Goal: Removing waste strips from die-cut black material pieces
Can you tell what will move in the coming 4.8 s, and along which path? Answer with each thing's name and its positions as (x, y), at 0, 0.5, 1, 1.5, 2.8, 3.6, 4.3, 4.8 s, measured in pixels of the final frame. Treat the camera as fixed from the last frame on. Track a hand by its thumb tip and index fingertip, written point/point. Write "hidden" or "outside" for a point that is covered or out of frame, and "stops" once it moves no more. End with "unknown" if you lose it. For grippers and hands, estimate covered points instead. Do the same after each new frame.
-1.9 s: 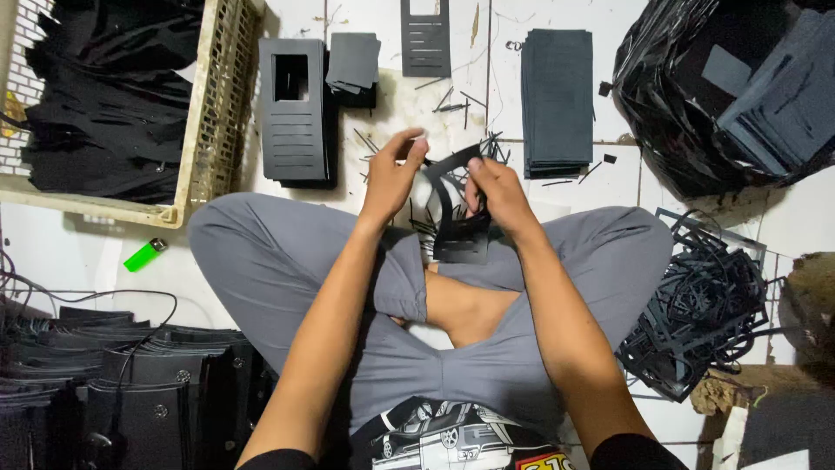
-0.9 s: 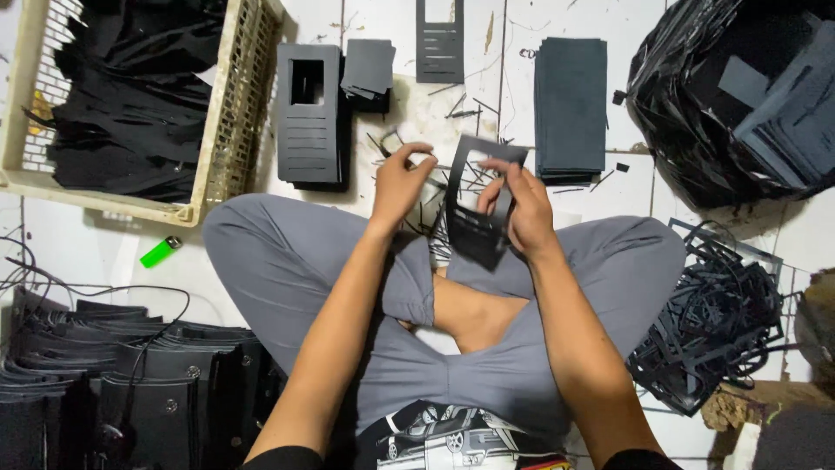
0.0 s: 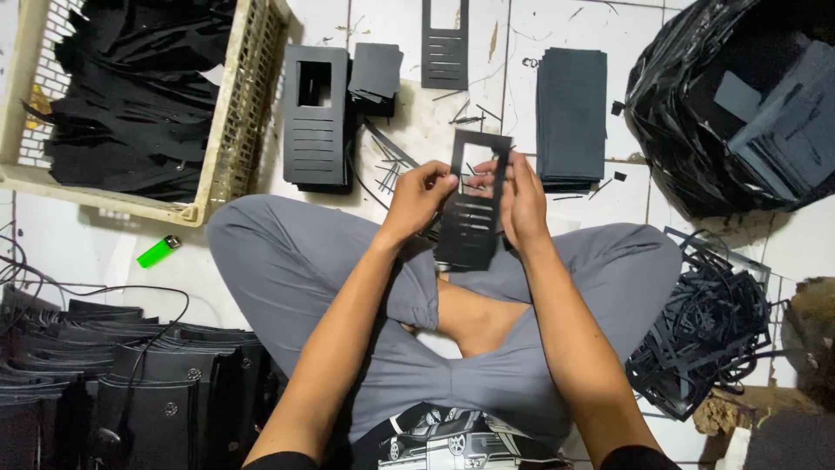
black slotted panel with window: (472, 200) (338, 152) (286, 97) (299, 112) stops
black waste border strip: (378, 138) (366, 136) (354, 133) (384, 165) (707, 341) hidden hidden hidden
black die-cut panel with window: (571, 115) (571, 115) (571, 115) (571, 115) (571, 115) (571, 115) (571, 109) (499, 183)
left hand: (454, 180)/(455, 179) (288, 127)/(286, 115) (246, 104)/(249, 98) (289, 116)/(297, 109) (700, 309)/(709, 315) (481, 187)/(487, 179) (477, 180)/(490, 178) (473, 206)/(515, 179)
right hand: (524, 157)/(497, 153) (364, 157)/(365, 145) (360, 163)/(360, 151) (392, 191)/(382, 187) (699, 336)/(707, 331) (562, 162)/(591, 152) (591, 142)/(596, 143) (534, 188)/(539, 178)

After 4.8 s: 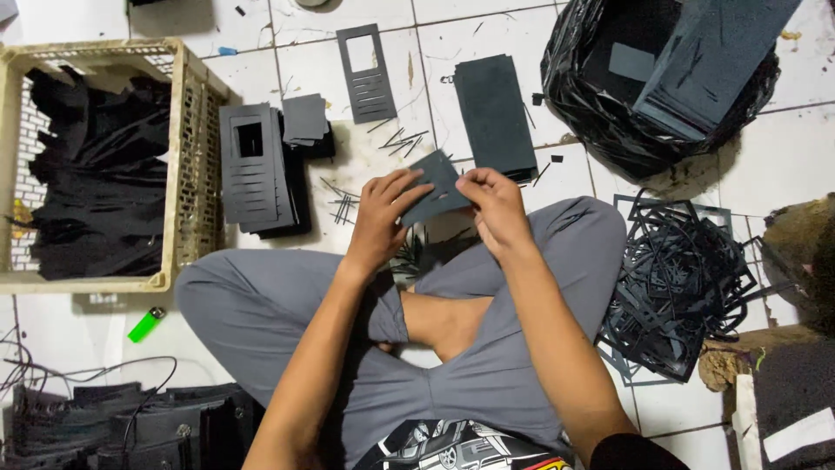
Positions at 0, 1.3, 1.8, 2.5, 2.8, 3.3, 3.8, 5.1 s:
black die-cut panel with window: (428, 189) (416, 235) (407, 231) (416, 234) (411, 235) (409, 238) (413, 248) (412, 254)
small black rectangular cutout: hidden (422, 173) (312, 124) stops
black waste border strip: hidden hidden hidden hidden hidden (427, 216) (437, 231) (398, 177)
left hand: (411, 215)/(434, 182) (391, 199)/(405, 201) (369, 190)/(374, 184) (415, 210)/(411, 203) (411, 210)/(406, 218) (413, 213)/(406, 221) (427, 229)/(416, 237) (362, 189)/(376, 183)
right hand: (454, 186)/(459, 176) (421, 176)/(424, 182) (314, 120)/(324, 110) (437, 220)/(438, 220) (434, 214)/(435, 211) (424, 210)/(422, 217) (436, 197)/(429, 192) (411, 210)/(431, 166)

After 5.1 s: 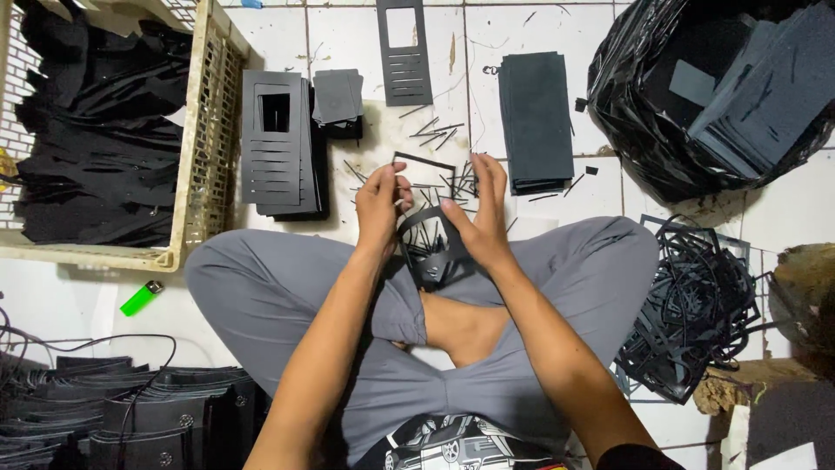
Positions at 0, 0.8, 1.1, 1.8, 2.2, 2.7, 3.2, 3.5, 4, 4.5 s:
black die-cut panel with window: (432, 245) (452, 204) (441, 183) (425, 182) (415, 181) (412, 183) (411, 188) (412, 175) (438, 161) (419, 168)
black waste border strip: (431, 163) (478, 215) (482, 203) hidden hidden hidden hidden hidden hidden hidden
left hand: (389, 170)/(403, 166) (436, 198)/(429, 191) (418, 179)/(421, 178) (440, 194)/(430, 189) (416, 184)/(417, 192) (409, 186)/(411, 190) (409, 189)/(410, 194) (411, 179)/(411, 184) (444, 202)/(435, 177) (437, 188)/(432, 177)
right hand: (443, 201)/(470, 156) (478, 182)/(469, 178) (474, 190)/(473, 186) (451, 205)/(439, 198) (426, 226)/(418, 210) (429, 240)/(423, 221) (433, 243)/(419, 222) (438, 229)/(432, 199) (454, 219)/(450, 217) (446, 216)/(460, 239)

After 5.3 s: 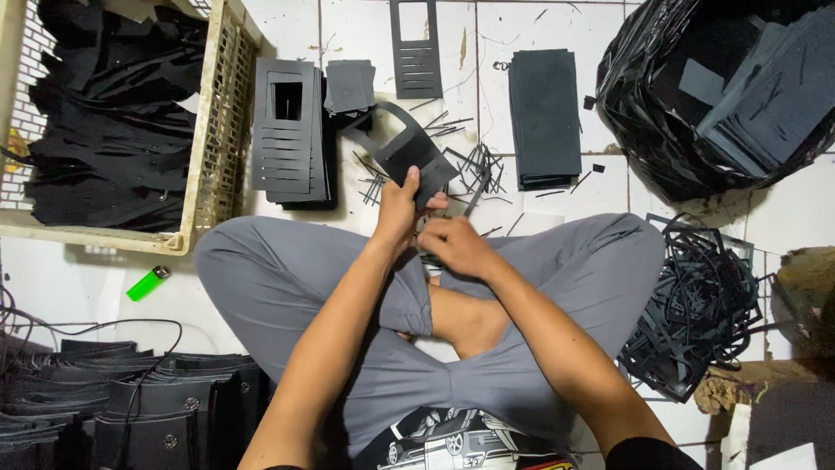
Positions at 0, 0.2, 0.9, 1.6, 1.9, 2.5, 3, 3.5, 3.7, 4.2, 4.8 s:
black die-cut panel with window: (410, 157) (429, 167) (458, 181) (448, 192) (440, 194) (430, 180) (433, 177) (449, 166) (444, 161) (432, 177) (429, 183)
black waste border strip: (475, 196) hidden hidden hidden hidden hidden (453, 249) stops
left hand: (414, 170)/(430, 182) (432, 174)/(435, 179) (434, 180)/(441, 182) (431, 181)/(439, 184) (445, 180)/(443, 189) (428, 177)/(435, 179) (421, 164)/(436, 171) (428, 173)/(434, 185) (428, 174)/(433, 185) (438, 183)/(439, 198) (427, 178)/(432, 195)
right hand: (420, 237)/(425, 249) (436, 230)/(445, 242) (478, 181)/(471, 187) (473, 182)/(465, 188) (458, 187)/(456, 190) (432, 209)/(429, 206) (444, 201)/(447, 193) (453, 188)/(463, 184) (450, 186)/(458, 172) (446, 193)/(446, 186) (435, 198)/(434, 193)

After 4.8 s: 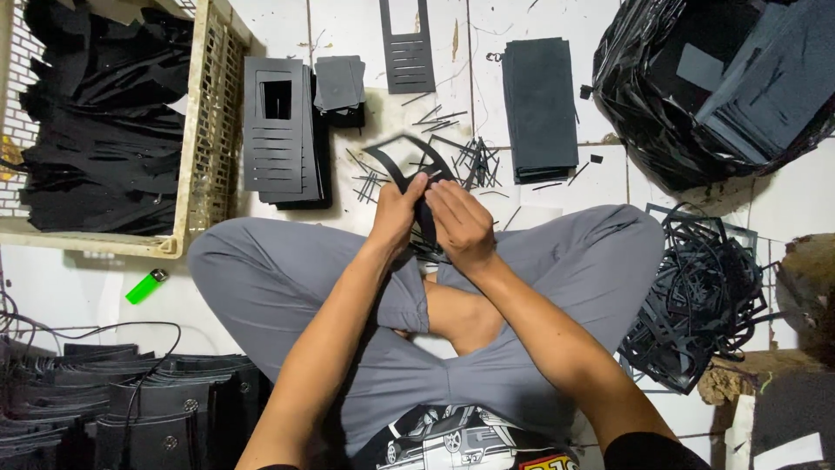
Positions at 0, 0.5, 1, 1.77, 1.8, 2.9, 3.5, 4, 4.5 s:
black die-cut panel with window: (421, 180) (411, 169) (414, 169) (421, 170) (421, 170) (419, 166) (414, 163) (425, 174) (414, 169)
left hand: (420, 175)/(426, 192) (412, 168)/(419, 185) (407, 159)/(416, 165) (423, 177)/(426, 180) (423, 175)/(425, 178) (419, 172)/(423, 177) (428, 176)/(428, 181) (439, 181)/(432, 188) (436, 180)/(427, 191)
right hand: (427, 196)/(426, 191) (433, 204)/(431, 198) (465, 186)/(463, 171) (446, 193)/(461, 165) (446, 193)/(464, 160) (434, 193)/(434, 175) (423, 196)/(433, 177) (438, 189)/(438, 184) (434, 192)/(435, 189)

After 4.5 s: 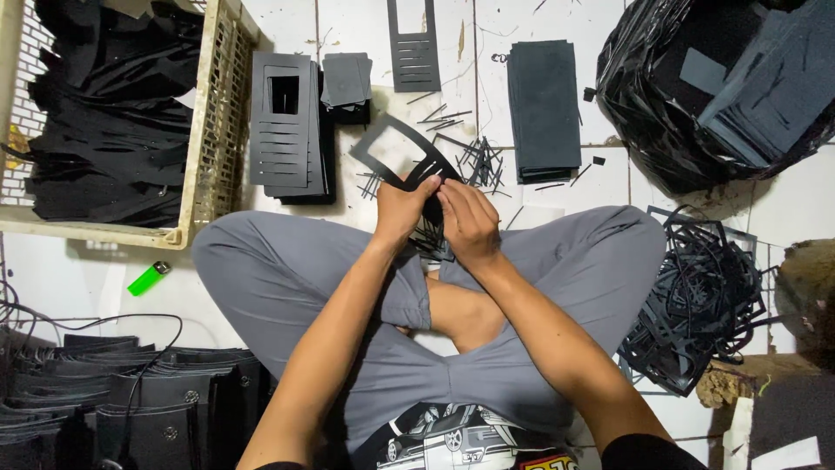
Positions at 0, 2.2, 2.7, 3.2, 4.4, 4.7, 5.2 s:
black die-cut panel with window: (420, 167) (453, 163) (458, 163) (454, 162) (449, 172) (444, 173) (440, 167)
right hand: (440, 190)/(441, 187) (476, 174)/(473, 168) (480, 174)/(477, 166) (482, 173)/(478, 166) (461, 180)/(475, 150) (450, 183)/(454, 178) (438, 194)/(444, 189)

